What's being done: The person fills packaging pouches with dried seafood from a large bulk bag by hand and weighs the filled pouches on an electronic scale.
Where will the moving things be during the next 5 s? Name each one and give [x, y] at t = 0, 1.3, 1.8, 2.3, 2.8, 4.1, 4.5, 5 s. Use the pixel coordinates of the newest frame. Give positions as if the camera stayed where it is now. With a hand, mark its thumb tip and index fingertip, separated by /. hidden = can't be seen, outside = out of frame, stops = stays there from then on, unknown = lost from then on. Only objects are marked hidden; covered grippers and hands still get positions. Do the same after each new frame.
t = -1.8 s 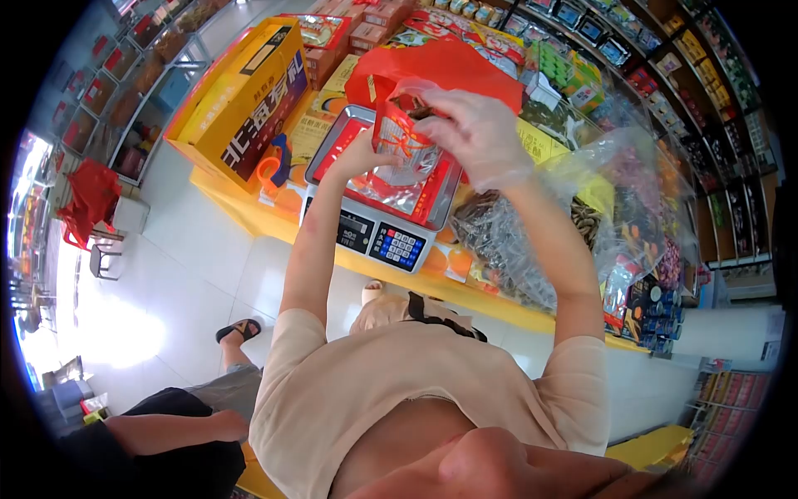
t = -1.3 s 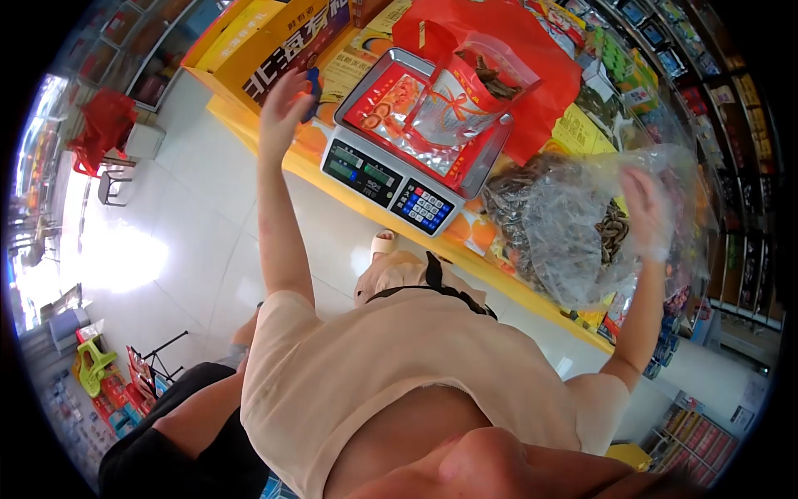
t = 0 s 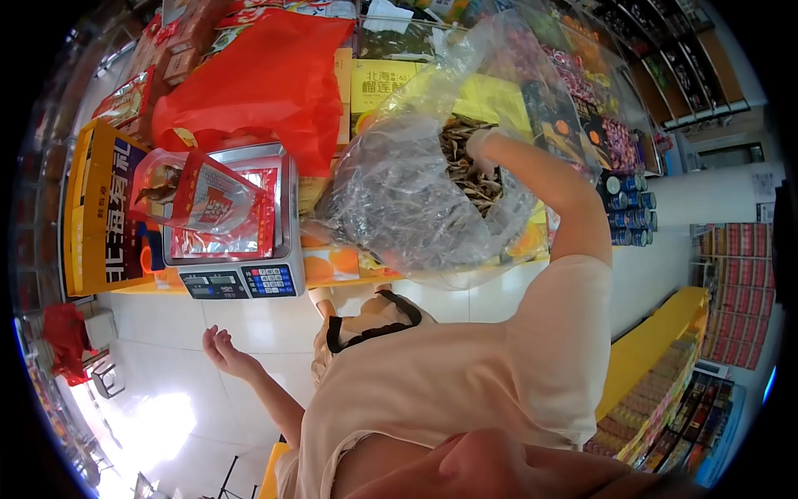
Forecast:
red and clear packaging pouch: [199, 193] [199, 193] [199, 193] [197, 210] [205, 216] [207, 202] [195, 198] [196, 197]
handful of dried seafood: hidden [478, 164] [116, 187] [135, 206] hidden hidden hidden hidden
left hand: [215, 337]/[210, 329] [204, 332]/[195, 323] [145, 240]/[129, 224] [148, 219]/[150, 209] [151, 219]/[154, 211] [147, 217]/[149, 212] [136, 225]/[124, 211] [177, 386]/[171, 381]
right hand: [495, 172]/[492, 161] [479, 166]/[485, 156] [105, 202]/[121, 178] [135, 217]/[132, 205] [162, 215]/[164, 208] [172, 196]/[177, 187] [133, 210]/[133, 193] [459, 203]/[456, 181]

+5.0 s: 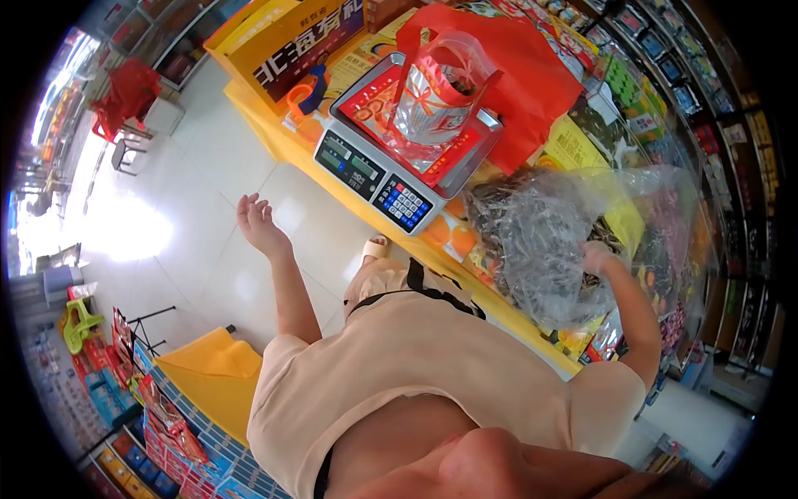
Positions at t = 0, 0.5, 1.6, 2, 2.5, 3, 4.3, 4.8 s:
few strips of dried seafood: hidden hidden [588, 260] [651, 224] [483, 46] [439, 50] hidden hidden
left hand: [251, 205]/[246, 197] [258, 232]/[251, 223] [313, 174]/[309, 162] [323, 168]/[317, 156] [285, 182]/[280, 169] [258, 199]/[250, 185] [239, 190]/[234, 178] [258, 180]/[254, 167]
right hand: [575, 269]/[580, 254] [557, 278]/[556, 254] [584, 258]/[584, 260] [657, 243]/[657, 236] [508, 46]/[508, 33] [478, 35]/[469, 23] [472, 73]/[469, 64] [451, 54]/[445, 42]

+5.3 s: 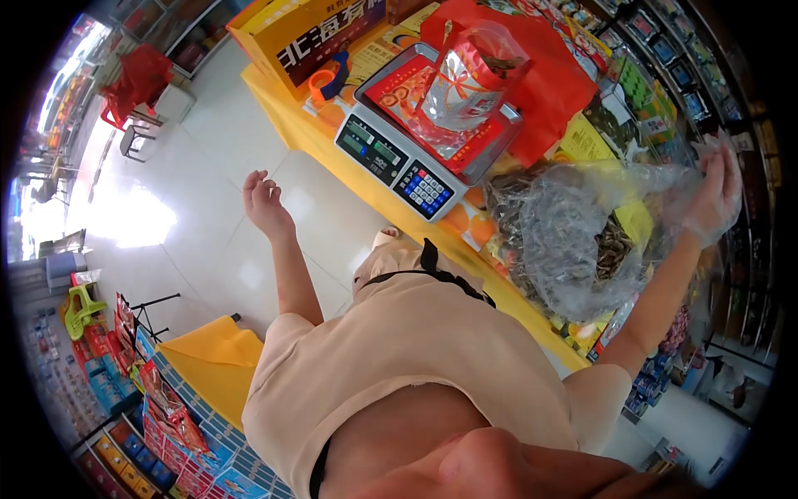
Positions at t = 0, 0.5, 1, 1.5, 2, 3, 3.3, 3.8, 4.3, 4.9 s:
red tote bag: [536, 77] [536, 77] [531, 34] [529, 16] [538, 29] stops
left hand: [260, 184]/[255, 173] [322, 228]/[315, 214] [296, 235]/[290, 227] [308, 186]/[304, 179] [287, 211]/[283, 201] [443, 70]/[432, 24] [468, 82]/[474, 34] [481, 91]/[478, 38] [480, 84]/[481, 59] [487, 51]/[484, 44]
right hand: [719, 157]/[721, 144] [545, 119]/[576, 88] [612, 22]/[607, 16] [592, 53]/[581, 34] [644, 25]/[646, 16] [503, 59]/[495, 54] [492, 63]/[483, 62] [533, 82]/[529, 58] [509, 74]/[511, 74] [548, 78]/[549, 69]

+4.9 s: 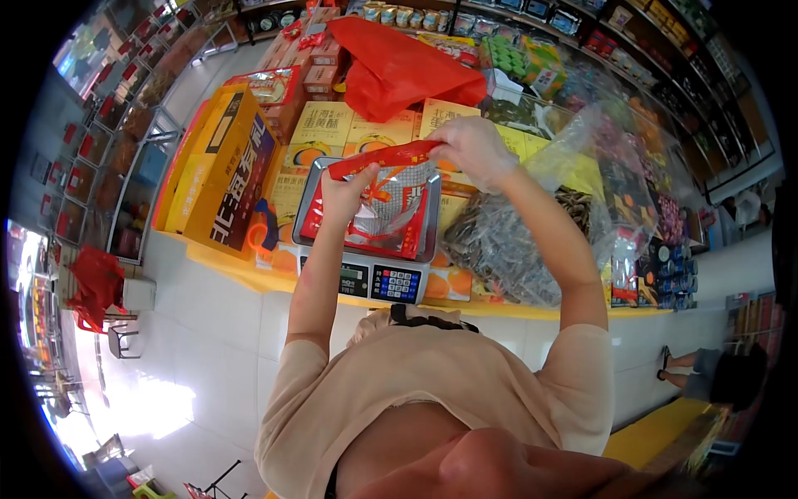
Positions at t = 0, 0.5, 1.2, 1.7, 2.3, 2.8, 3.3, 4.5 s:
red and clear packaging pouch: [389, 187] [445, 221] [545, 387] [587, 460] [668, 412] [693, 404] [715, 366] [745, 313]
left hand: [376, 165]/[371, 155] [445, 216]/[451, 206] [554, 401]/[570, 401] [601, 462]/[606, 463] [673, 425]/[675, 428] [702, 402]/[702, 403] [725, 365]/[726, 365] [750, 308]/[751, 307]
right hand: [437, 154]/[434, 144] [515, 222]/[513, 209] [569, 414]/[573, 407] [602, 473]/[608, 473] [674, 432]/[677, 431] [700, 409]/[701, 407] [716, 377]/[715, 377] [748, 318]/[749, 317]

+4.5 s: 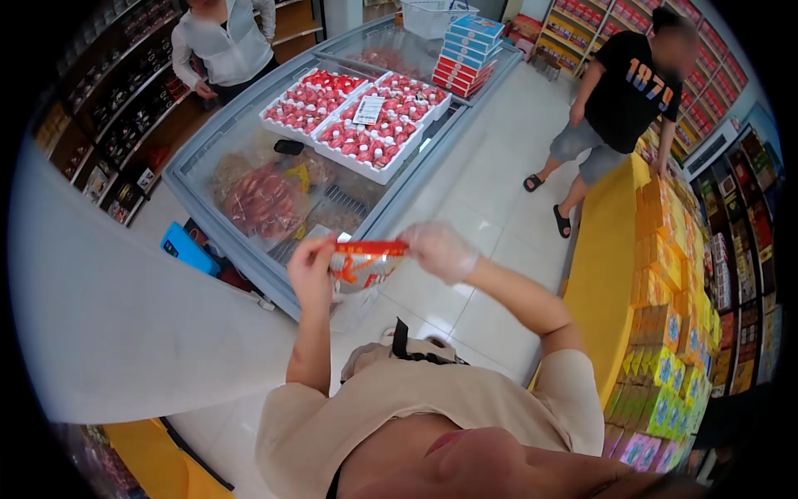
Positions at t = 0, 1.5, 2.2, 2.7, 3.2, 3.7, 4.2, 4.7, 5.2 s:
red and clear packaging pouch: [365, 263] [417, 45] [409, 57] stops
left hand: [328, 246]/[327, 240] [361, 163]/[355, 166] [350, 277]/[351, 275] [321, 312]/[324, 316] [313, 382]/[314, 381] [275, 409]/[298, 390] [298, 448]/[295, 440] outside outside
right hand: [407, 253]/[405, 245] [417, 53]/[414, 48] [330, 259]/[273, 282] [256, 337]/[206, 320] [231, 398]/[203, 371] [232, 466]/[203, 466] [230, 426]/[220, 430] outside outside

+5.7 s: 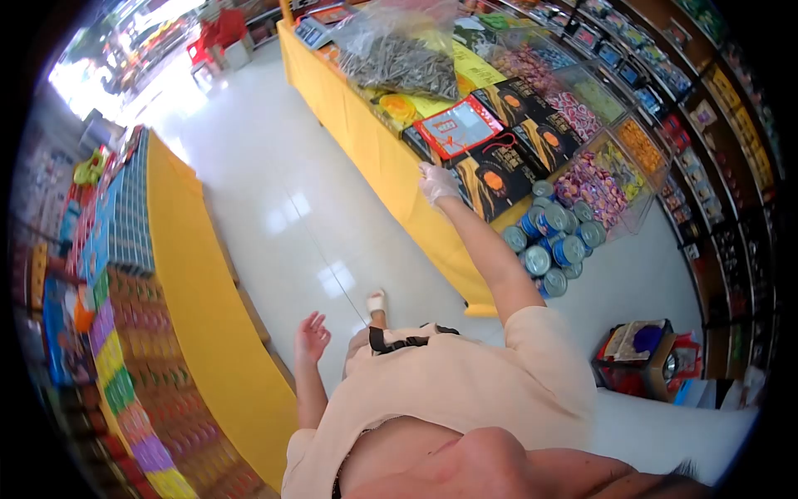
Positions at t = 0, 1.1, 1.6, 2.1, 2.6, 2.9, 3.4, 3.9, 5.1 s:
red and clear packaging pouch: [458, 128] [410, 74] [374, 45] [397, 36] [387, 38] [385, 41] [397, 59] [386, 46] [330, 91]
left hand: [307, 318]/[314, 311] [385, 53]/[387, 61] [322, 33]/[330, 36] [323, 28]/[328, 25] [325, 20]/[330, 21] [333, 12]/[329, 16] [314, 52]/[316, 51] [318, 36]/[319, 38] [328, 28]/[327, 29]
right hand: [422, 179]/[421, 167] [379, 53]/[391, 48] [324, 38]/[340, 32] [321, 32]/[339, 20] [325, 20]/[333, 18] [344, 4]/outside [341, 43]/[352, 36] [330, 17]/[342, 13] [319, 26]/[329, 24]

